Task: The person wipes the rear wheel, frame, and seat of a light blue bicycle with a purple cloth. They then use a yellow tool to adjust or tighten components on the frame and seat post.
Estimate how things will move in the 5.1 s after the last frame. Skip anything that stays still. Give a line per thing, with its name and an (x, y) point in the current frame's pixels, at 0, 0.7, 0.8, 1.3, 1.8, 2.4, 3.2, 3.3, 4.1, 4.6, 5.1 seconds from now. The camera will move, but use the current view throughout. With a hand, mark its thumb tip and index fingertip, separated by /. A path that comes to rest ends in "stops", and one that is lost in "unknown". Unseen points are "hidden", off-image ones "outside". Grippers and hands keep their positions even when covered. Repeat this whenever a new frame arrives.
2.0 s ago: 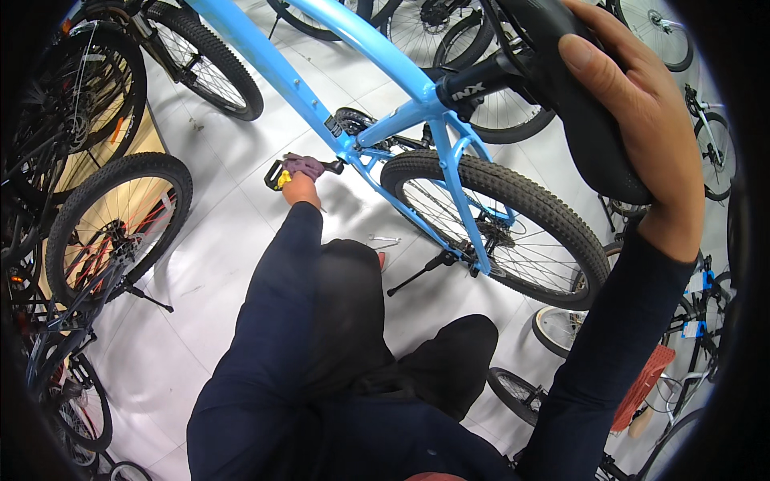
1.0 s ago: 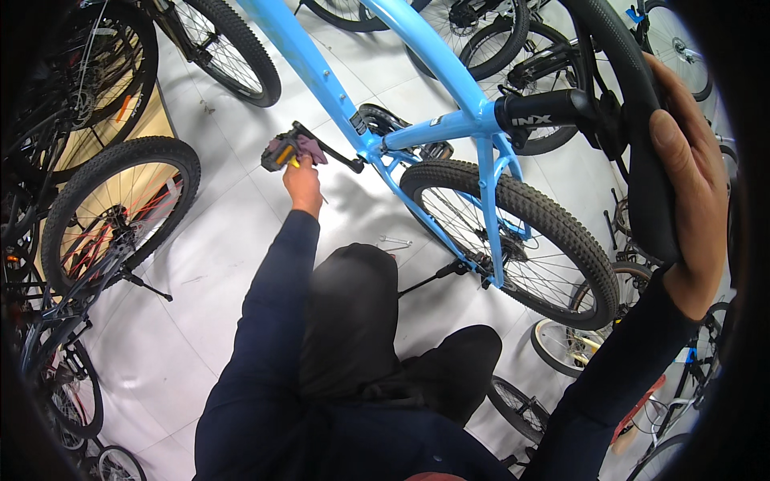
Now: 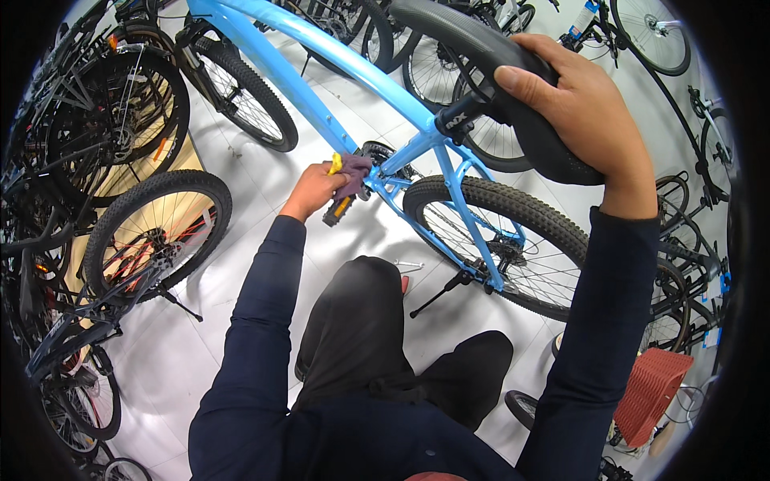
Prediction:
purple cloth: (354, 173) (392, 132) (397, 131) (387, 148) (342, 115) (268, 55) (405, 88) (433, 101) (454, 115) stops
yellow T-handle hex wrench: (336, 165) (383, 144) (384, 140) (376, 145) (347, 133) (248, 61) (391, 78) (406, 91) (421, 62) (432, 64) (422, 60)
left hand: (346, 177)/(343, 179) (398, 155)/(397, 149) (403, 150)/(403, 142) (389, 157)/(386, 158) (336, 139)/(341, 133) (265, 59)/(258, 58) (411, 92)/(419, 80) (422, 102)/(431, 87) (468, 89)/(469, 78) (474, 74)/(476, 75) (462, 76)/(465, 72)
right hand: (506, 75)/(521, 44) (503, 75)/(521, 44) (503, 74)/(521, 45) (501, 74)/(522, 49) (508, 76)/(523, 50) (506, 77)/(522, 51) (498, 74)/(520, 50) (496, 72)/(519, 45) (491, 74)/(516, 47) (491, 72)/(517, 49) (504, 49)/(513, 47)

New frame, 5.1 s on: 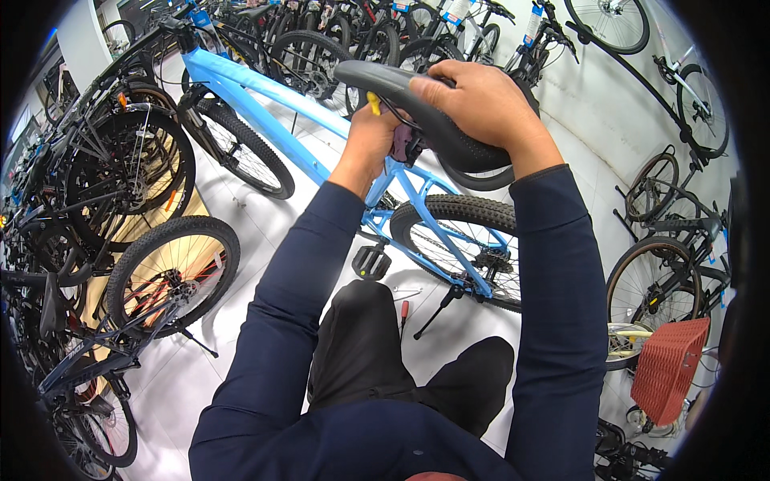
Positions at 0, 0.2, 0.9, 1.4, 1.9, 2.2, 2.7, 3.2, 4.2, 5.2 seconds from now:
purple cloth: (403, 142) (391, 135) (451, 240) (552, 257) (452, 283) (439, 315) (459, 346) (425, 320) (393, 326) (398, 328)
yellow T-handle hex wrench: (373, 103) (360, 134) (412, 209) (331, 63) (433, 40) (436, 38) (379, 205) (333, 185) (318, 184) (317, 183)
left hand: (406, 110)/(409, 106) (399, 133)/(393, 115) (448, 234)/(456, 205) (371, 71)/(382, 70) (418, 50)/(408, 49) (418, 52)/(412, 54) (393, 208)/(385, 207) (334, 189)/(336, 186) (324, 185)/(320, 186) (322, 184)/(318, 184)
right hand: (416, 82)/(436, 76) (443, 51)/(444, 70) (446, 258)/(477, 211) (549, 262)/(562, 246) (467, 284)/(465, 268) (452, 301)/(447, 305) (468, 338)/(464, 322) (429, 308)/(419, 298) (396, 316)/(383, 314) (400, 318)/(390, 315)

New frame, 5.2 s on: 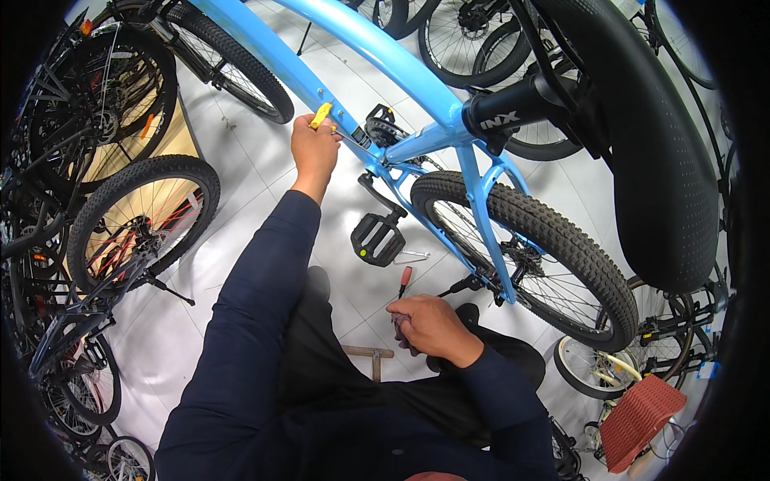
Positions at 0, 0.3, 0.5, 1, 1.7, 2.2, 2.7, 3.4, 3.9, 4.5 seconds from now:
purple cloth: (401, 331) (399, 329) (399, 329) (400, 329) (399, 328) (399, 327) (399, 324) (418, 332) (426, 328) (436, 253)
yellow T-handle hex wrench: (321, 115) (323, 113) (324, 112) (328, 111) (356, 139) (364, 154) (368, 152) (368, 153) (375, 162) (413, 241)
left hand: (327, 118)/(322, 116) (329, 115)/(324, 114) (331, 115)/(326, 109) (343, 115)/(337, 108) (358, 144)/(359, 131) (359, 160)/(360, 148) (358, 156)/(364, 142) (384, 159)/(373, 161) (382, 168)/(376, 167) (426, 255)/(429, 243)
right hand: (405, 319)/(393, 312) (405, 318)/(394, 312) (405, 319)/(393, 312) (404, 318)/(395, 314) (405, 318)/(395, 313) (404, 317)/(396, 313) (403, 318)/(396, 315) (401, 318)/(415, 320) (408, 309)/(420, 313) (462, 251)/(433, 249)

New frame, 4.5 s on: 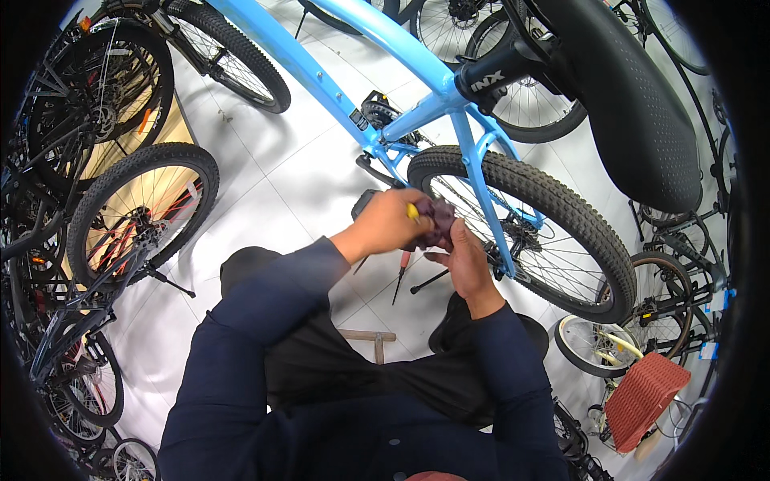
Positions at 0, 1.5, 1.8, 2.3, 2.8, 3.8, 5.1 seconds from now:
light blue bicycle: (414, 118) (410, 143) (408, 136) (356, 129) (317, 119) (180, 53) (390, 104)
purple cloth: (434, 224) (624, 128) (626, 137) (657, 183) (666, 170) (627, 180) (715, 215)
yellow T-handle hex wrench: (411, 213) (89, 60) hidden hidden hidden (54, 64) (299, 114)
left hand: (425, 226)/(426, 215) (99, 45)/(90, 36) unknown
right hand: (459, 220)/(431, 221) (600, 145)/(648, 113) (606, 159)/(650, 114) (635, 192)/(675, 145) (638, 176)/(668, 136) (591, 128)/(663, 101) (407, 167)/(427, 133)

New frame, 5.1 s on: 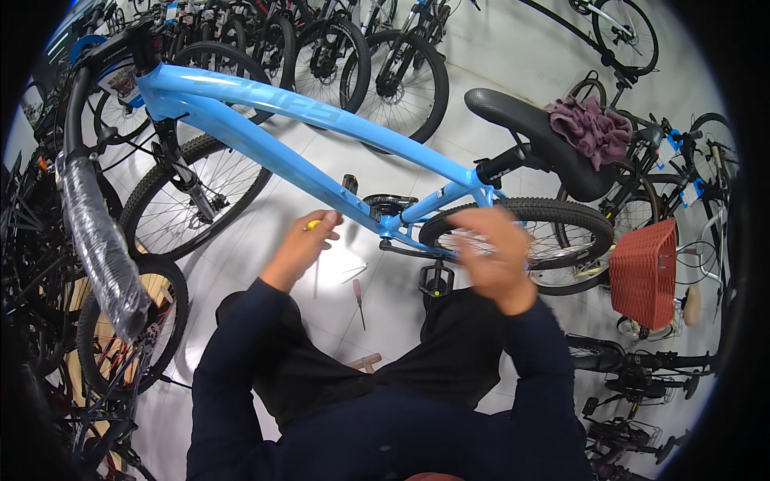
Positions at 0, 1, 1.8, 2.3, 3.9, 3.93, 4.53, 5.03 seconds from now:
light blue bicycle: (431, 202) (459, 198) (472, 210) stops
yellow T-handle hex wrench: (314, 225) (394, 212) (403, 201) (403, 204) (416, 213) stops
left hand: (333, 214)/(342, 218) (347, 195)/(348, 199) (372, 213)/(355, 206) (376, 207)/(362, 200) (377, 212)/(369, 211) (376, 212)/(368, 211) (366, 208)/(361, 200) (356, 200)/(346, 189)
right hand: (460, 239)/(466, 215) (395, 227)/(405, 207) (405, 205)/(402, 197) (401, 206)/(396, 208) (414, 214)/(409, 219) (413, 215)/(408, 220) stops

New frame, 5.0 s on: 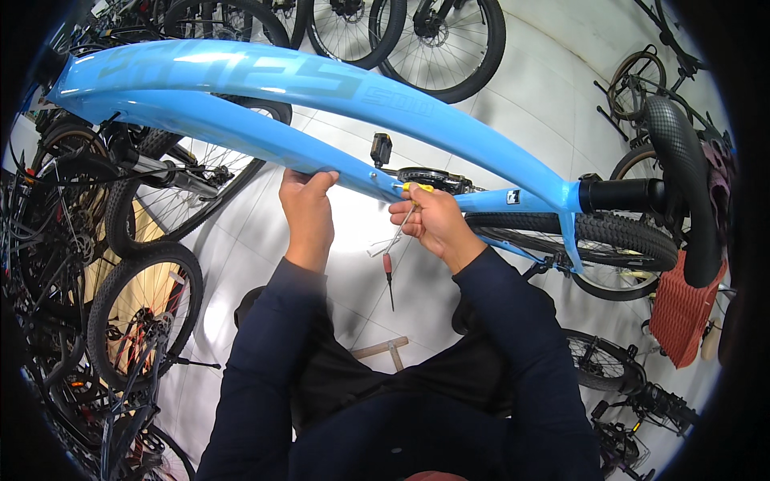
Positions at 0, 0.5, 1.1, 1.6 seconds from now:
yellow T-handle hex wrench: (417, 188) (415, 186) (419, 182) (463, 180)
left hand: (331, 171)/(320, 156) (334, 171)/(320, 155) (333, 171)/(321, 156) (398, 197)/(409, 199)
right hand: (413, 183)/(402, 193) (404, 190)/(401, 198) (414, 187)/(416, 182) (444, 177)/(437, 176)

